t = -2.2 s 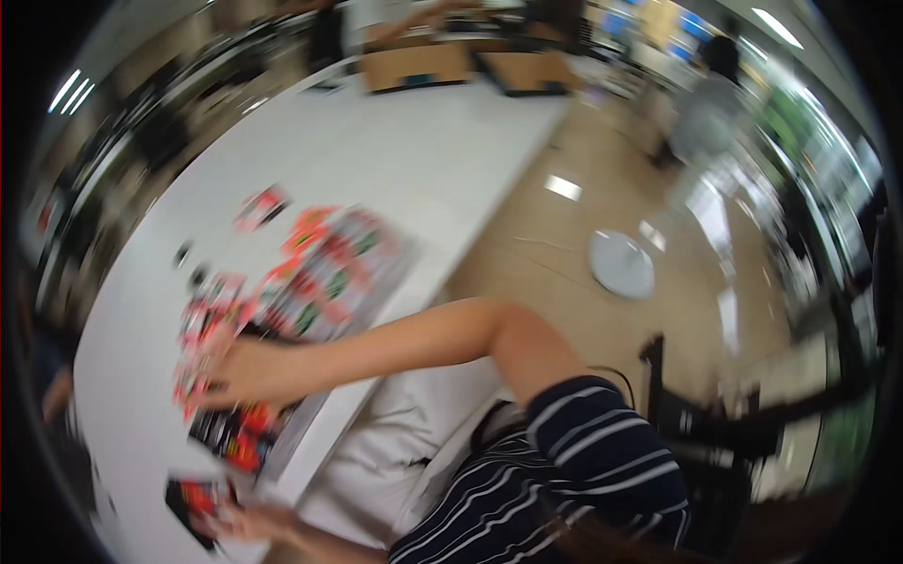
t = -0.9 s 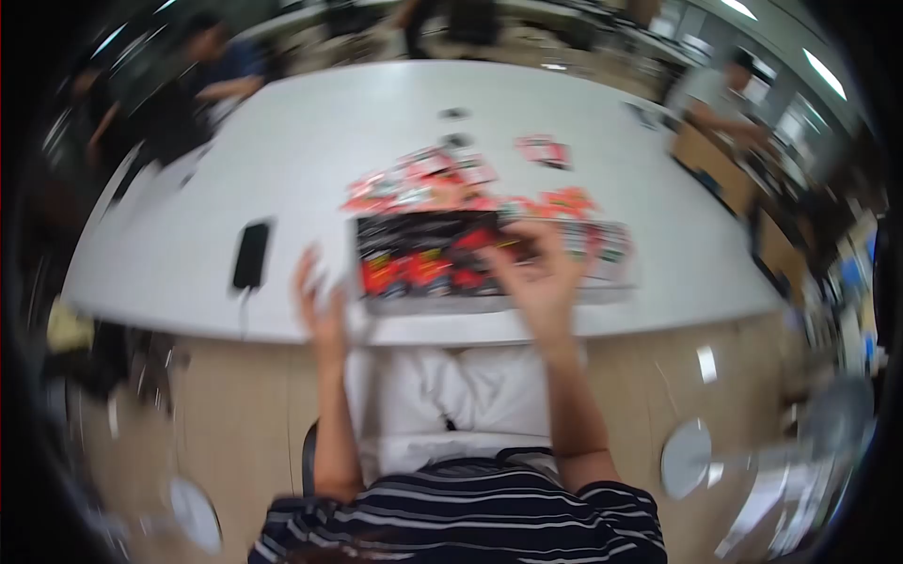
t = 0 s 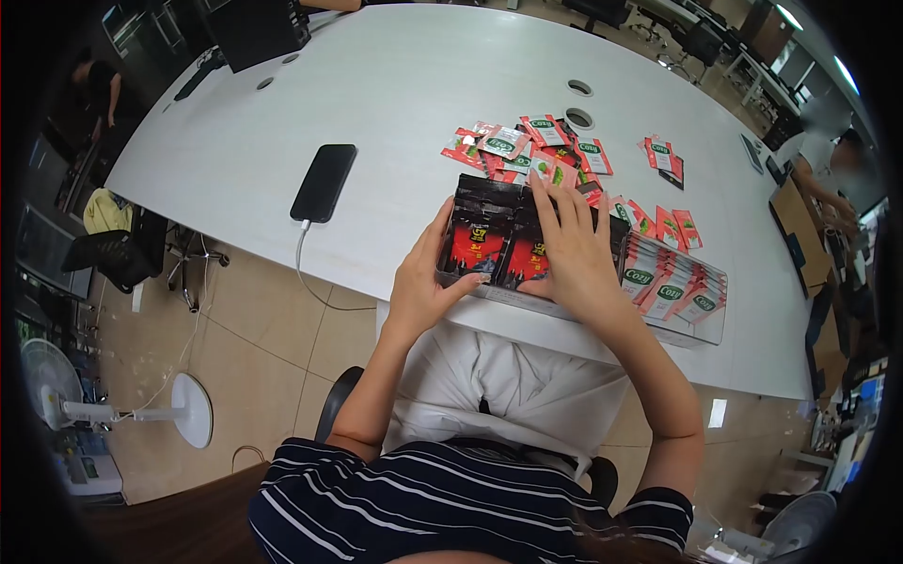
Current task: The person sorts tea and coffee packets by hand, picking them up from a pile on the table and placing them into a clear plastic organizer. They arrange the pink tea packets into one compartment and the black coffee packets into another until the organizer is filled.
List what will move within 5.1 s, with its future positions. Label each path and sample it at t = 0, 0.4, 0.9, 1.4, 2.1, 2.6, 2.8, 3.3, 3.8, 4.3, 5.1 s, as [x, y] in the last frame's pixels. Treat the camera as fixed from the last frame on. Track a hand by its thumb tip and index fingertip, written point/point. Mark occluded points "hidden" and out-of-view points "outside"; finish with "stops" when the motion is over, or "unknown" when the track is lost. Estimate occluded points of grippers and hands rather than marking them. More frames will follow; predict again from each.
pink Cozy tea packet: [687, 228] [687, 228] [687, 228] [687, 228] [694, 231] [689, 216] [692, 232] [691, 226] [786, 279] [576, 366] [600, 407]
pink Cozy tea packet: hidden hidden hidden hidden hidden hidden hidden hidden [774, 288] [582, 380] [549, 450]
pink Cozy tea packet: [669, 228] [669, 228] [669, 228] [669, 228] [669, 228] [669, 228] [681, 238] [671, 227] [748, 291] [537, 395] [498, 446]
left hand: [489, 278]/[447, 198] [489, 277]/[446, 199] [487, 276]/[448, 200] [482, 268]/[453, 202] [441, 247]/[427, 208] [441, 249]/[430, 207] [436, 250]/[425, 209] [431, 245]/[425, 207] [479, 319]/[460, 291] [573, 390]/[561, 323] [505, 462]/[530, 402]
right hand: [531, 282]/[538, 180] [529, 276]/[535, 180] [601, 258]/[642, 206] [728, 334]/[727, 310] [688, 246]/[690, 224] [697, 234]/[692, 214] [702, 245]/[696, 221] [685, 249]/[682, 218] [782, 303]/[773, 291] [594, 389]/[587, 383] [632, 430]/[617, 435]

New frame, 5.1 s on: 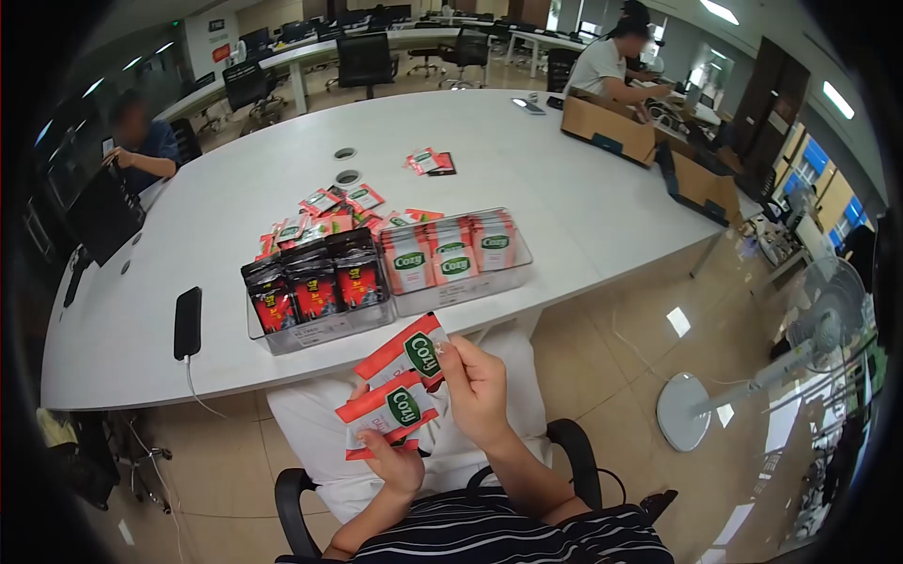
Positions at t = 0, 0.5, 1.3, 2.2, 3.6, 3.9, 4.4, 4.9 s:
pink Cozy tea packet: [406, 352] [497, 252] [407, 265] [411, 271] stops
pink Cozy tea packet: [388, 409] [409, 436] [399, 409] [470, 237] [455, 266] stops
pink Cozy tea packet: [378, 443] [398, 499] [384, 461] [380, 362] [390, 315] [389, 312] [492, 240] [489, 248]
left hand: [354, 434]/[361, 385] [374, 478]/[385, 430] [363, 435]/[385, 405] [389, 367]/[388, 332] [379, 320]/[402, 283] [366, 321]/[389, 269] [428, 313]/[424, 285] unknown
right hand: [434, 348]/[434, 363] [526, 249]/[514, 250] [418, 276]/[403, 240] [476, 247]/[473, 230] [445, 266]/[450, 236] [412, 314]/[413, 288] [510, 235]/[502, 227] [497, 254]/[484, 217]

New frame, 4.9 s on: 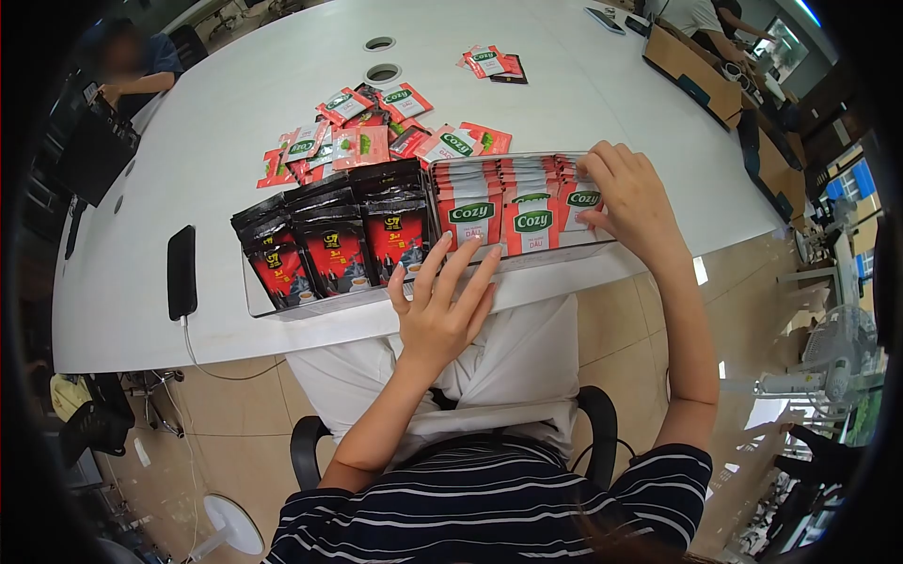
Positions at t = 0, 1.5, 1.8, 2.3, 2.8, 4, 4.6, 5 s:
pale pink Cozy tea packet: [303, 142] [303, 142] [303, 142] [303, 142] [303, 142] [305, 143] [332, 144] [262, 176]
right hand: [589, 218]/[587, 171] [555, 239]/[553, 226] [646, 193]/[624, 177] [618, 201]/[608, 164] [617, 198]/[609, 164] [619, 198]/[607, 165] [612, 196]/[607, 165] [649, 191]/[634, 156]

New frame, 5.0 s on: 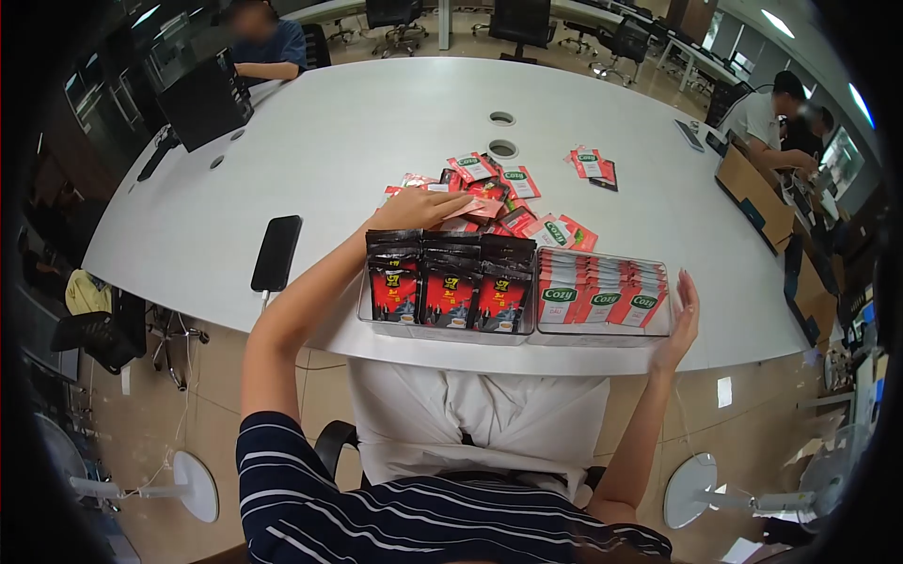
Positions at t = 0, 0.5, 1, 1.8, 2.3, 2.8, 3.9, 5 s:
pink Cozy tea packet: [550, 231] [550, 228] [582, 198] [557, 307] stops
pale pink Cozy tea packet: [477, 207] [306, 191] [307, 254] [310, 256] [296, 280] [508, 346] [669, 312] [605, 310]
pale pink Cozy tea packet: [402, 208] [314, 220] [331, 276] [336, 278] [326, 303] [492, 387] [561, 355] [576, 377]
left hand: [445, 224]/[468, 200] [292, 218]/[301, 200] [309, 274]/[319, 264] [311, 276]/[320, 268] [298, 303]/[302, 292] [479, 361]/[485, 352] [553, 363]/[553, 340] [563, 386]/[571, 370]
right hand: [693, 304]/[689, 274] [554, 238]/[567, 221] [581, 204]/[581, 189] [563, 313]/[562, 275] [559, 309]/[557, 262] [554, 358]/[563, 325] [675, 314]/[682, 289] [606, 320]/[611, 299]

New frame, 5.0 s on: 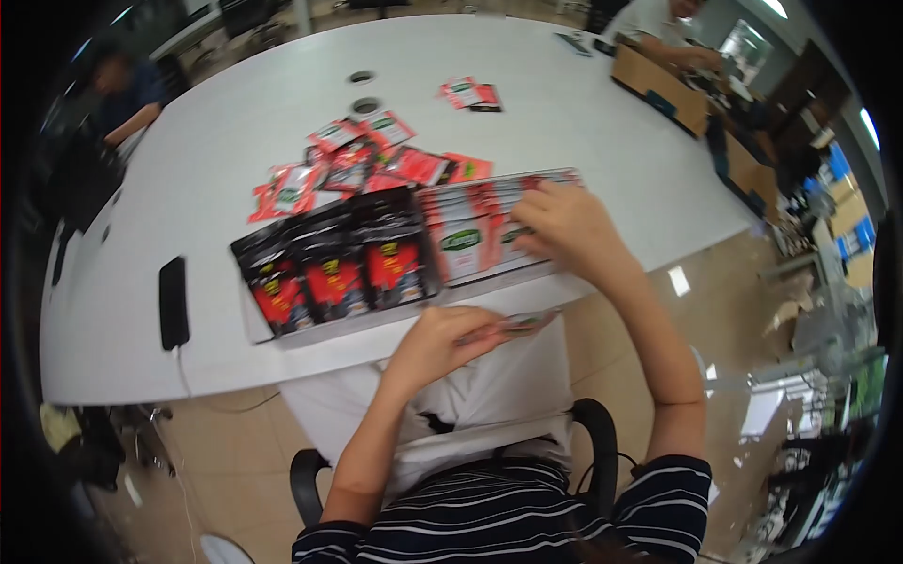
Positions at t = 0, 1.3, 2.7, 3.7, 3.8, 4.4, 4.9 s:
pale pink Cozy tea packet: [511, 326] [601, 217] [559, 229] stops
black coffee packet: [419, 166] [419, 166] [419, 166] [419, 166] [419, 166] [411, 147] [349, 178]
black coffee packet: [351, 165] [351, 165] [351, 165] [351, 165] [351, 165] [351, 165] [330, 171]
left hand: [500, 340]/[502, 318] [503, 328]/[502, 305] [501, 327]/[503, 309] [499, 329]/[500, 309] [499, 329]/[501, 309] [362, 318]/[354, 304] [367, 319]/[362, 305]
right hand: [525, 249]/[522, 223] [622, 223]/[616, 211] [561, 230]/[532, 158] [535, 272]/[529, 252] [531, 239]/[531, 233] [421, 166]/[431, 137] [374, 182]/[344, 166]

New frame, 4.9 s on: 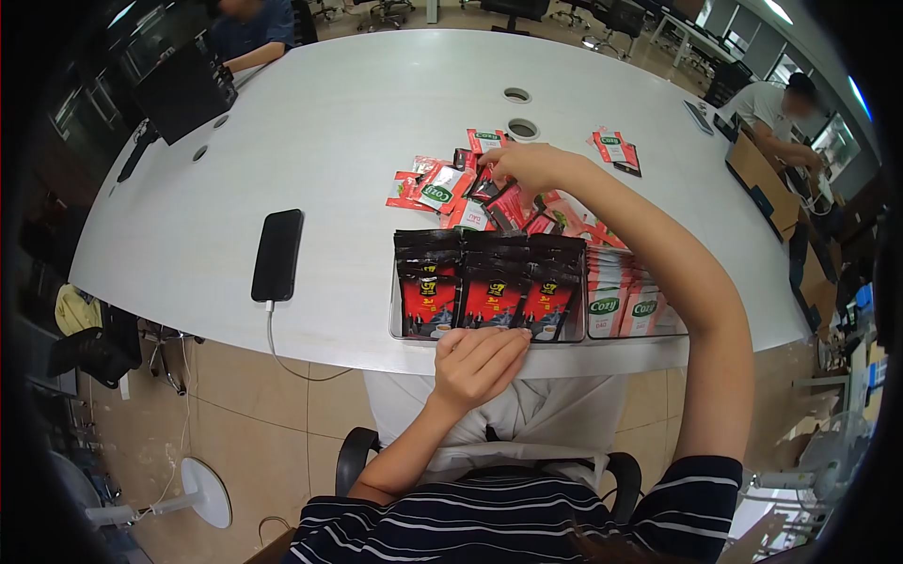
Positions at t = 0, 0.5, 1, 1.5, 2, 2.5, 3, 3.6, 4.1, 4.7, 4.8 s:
black coffee packet: [511, 202] [515, 197] [584, 160] [587, 337] [635, 337] [588, 302] [558, 311] [548, 298] [543, 295] [563, 310] [563, 310]
black coffee packet: [487, 185] [498, 168] [563, 147] [548, 348] [501, 390] [473, 386] [473, 385] [497, 360] [489, 346] [524, 344] [567, 312]
black coffee packet: hidden hidden hidden [597, 398] [530, 432] [504, 428] [501, 420] [512, 388] [506, 382] [526, 391] [509, 388]
left hand: [518, 347]/[524, 336] [518, 346]/[523, 337] [516, 350]/[522, 337] [555, 359]/[574, 326] [472, 403]/[498, 383] [438, 399]/[464, 378] [448, 395]/[466, 380] [483, 370]/[491, 351] [470, 350]/[476, 331] [507, 368]/[493, 340] [517, 379]/[479, 335]
right hand: [532, 213]/[506, 187] [530, 203]/[505, 155] [583, 170]/[590, 155] [593, 376]/[591, 339] [667, 342]/[643, 322] [619, 303]/[584, 297] [578, 323]/[546, 290] [547, 322]/[542, 218] [548, 317]/[541, 220] [553, 361]/[572, 330] [590, 322]/[602, 305]

